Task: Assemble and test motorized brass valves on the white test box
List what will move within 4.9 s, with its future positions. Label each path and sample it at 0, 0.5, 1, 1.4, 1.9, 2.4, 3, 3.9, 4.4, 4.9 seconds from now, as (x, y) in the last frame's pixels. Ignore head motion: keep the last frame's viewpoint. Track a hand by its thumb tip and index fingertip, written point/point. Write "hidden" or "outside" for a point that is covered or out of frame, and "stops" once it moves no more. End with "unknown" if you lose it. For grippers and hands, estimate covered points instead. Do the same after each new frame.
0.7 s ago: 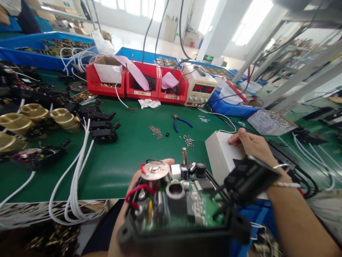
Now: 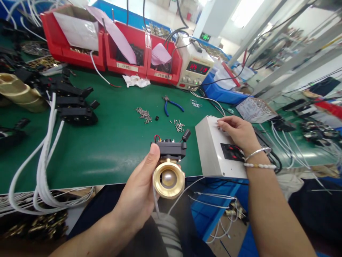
brass valve with black actuator: (169, 170) (172, 178) (171, 180) (170, 181) (169, 181) (167, 178) (167, 174) (168, 182) stops
right hand: (215, 121)/(217, 123) (214, 125)/(215, 122) (219, 115)/(219, 126) (219, 113)/(219, 127) (222, 115)/(219, 127) (221, 109)/(220, 127) (220, 114)/(217, 124) (216, 121)/(217, 124) stops

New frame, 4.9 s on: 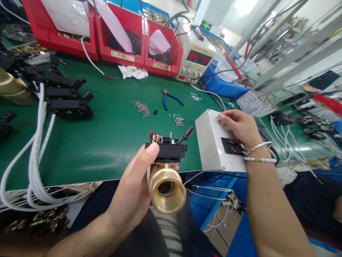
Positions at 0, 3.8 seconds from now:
brass valve with black actuator: (168, 177) (156, 151)
left hand: (158, 139)/(168, 152) (143, 137)/(157, 141)
right hand: (217, 115)/(218, 117) (229, 104)/(219, 122)

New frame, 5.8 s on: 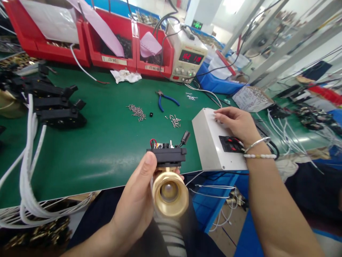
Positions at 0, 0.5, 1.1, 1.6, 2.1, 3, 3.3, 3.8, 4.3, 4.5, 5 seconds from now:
brass valve with black actuator: (169, 182) (171, 182) (170, 184) (169, 185) (167, 182) (169, 181) (168, 183) (168, 185) (167, 185) (167, 185) (150, 184)
left hand: (152, 149)/(167, 159) (159, 147)/(169, 160) (158, 147)/(173, 161) (153, 148)/(174, 161) (154, 147)/(172, 162) (157, 148)/(166, 160) (157, 149)/(169, 159) (159, 149)/(171, 160) (158, 150)/(171, 163) (158, 149)/(171, 161) (143, 147)/(161, 159)
right hand: (214, 116)/(213, 114) (212, 116)/(212, 114) (213, 114)/(213, 114) (214, 113)/(214, 115) (222, 104)/(218, 120) (211, 119)/(212, 115) (211, 116)/(212, 114) (212, 113)/(213, 114) (211, 113)/(214, 114) (212, 113)/(214, 114) (252, 104)/(249, 103)

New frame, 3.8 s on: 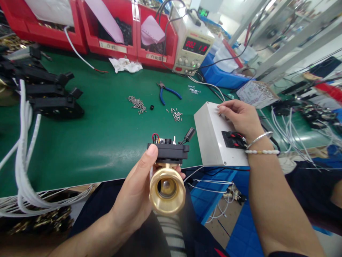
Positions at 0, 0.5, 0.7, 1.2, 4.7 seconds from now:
brass valve with black actuator: (168, 178) (167, 179) (167, 179) (150, 177) (313, 240)
left hand: (160, 142)/(172, 154) (159, 143)/(173, 156) (159, 141)/(173, 155) (143, 140)/(162, 153) (205, 195)/(200, 188)
right hand: (216, 107)/(217, 108) (215, 106)/(218, 108) (216, 106)/(218, 108) (261, 96)/(258, 95) unknown

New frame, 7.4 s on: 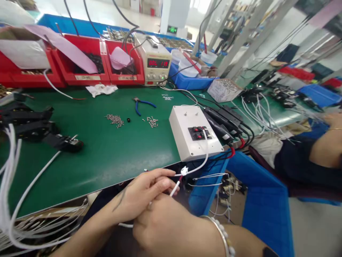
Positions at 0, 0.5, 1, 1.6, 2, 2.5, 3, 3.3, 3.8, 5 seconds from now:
black actuator with white cable: (69, 144) (69, 145) (69, 145) (69, 145) (69, 145) (69, 145) (69, 145) (69, 145) (69, 145) (143, 156)
white test lead with connector: (205, 160) (205, 159) (208, 162) (217, 162) (216, 158) (210, 160) (213, 157) (213, 158) (219, 159) (219, 159)
left hand: (168, 179)/(173, 177) (140, 163)/(145, 165) (141, 162)/(145, 165) (143, 169)/(150, 159) (158, 183)/(157, 176) (165, 183)/(167, 179) (168, 187)/(175, 185) (169, 190)/(173, 188) (176, 196)/(184, 185) (153, 159)/(131, 133)
right hand: (137, 227)/(142, 226) (150, 175)/(150, 168) (152, 178)/(153, 177) (181, 181)/(182, 184) (177, 179)/(170, 179) (172, 184)/(168, 194) (177, 193)/(178, 206) (174, 192)/(175, 207) (194, 133)/(190, 137) (167, 160)/(147, 149)

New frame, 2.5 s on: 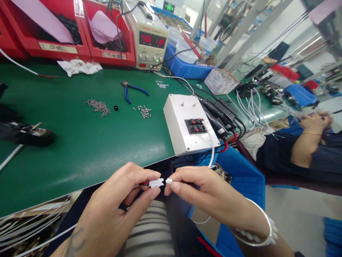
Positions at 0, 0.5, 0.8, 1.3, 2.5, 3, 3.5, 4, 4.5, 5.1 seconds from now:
black actuator with white cable: (35, 136) (35, 136) (35, 136) (35, 136) (134, 151) (143, 161) (143, 167) (137, 175) (135, 185) (131, 141)
white test lead with connector: (212, 157) (216, 154) (216, 155) (224, 157) stops
left hand: (159, 184)/(162, 179) (163, 188)/(171, 186) (164, 192)/(168, 189) (170, 194)/(179, 182) (145, 155)/(114, 122) (141, 180)/(148, 185) (155, 196)/(147, 193) (135, 199)/(137, 143) (142, 208)/(142, 161) (120, 142)/(113, 133)
right hand: (168, 183)/(162, 194) (173, 193)/(173, 208) (169, 193)/(170, 209) (194, 125)/(189, 130) (163, 158)/(137, 142) (168, 165)/(147, 138) (166, 169)/(154, 144) (151, 192)/(153, 149) (144, 211)/(154, 168) (140, 150)/(149, 137)

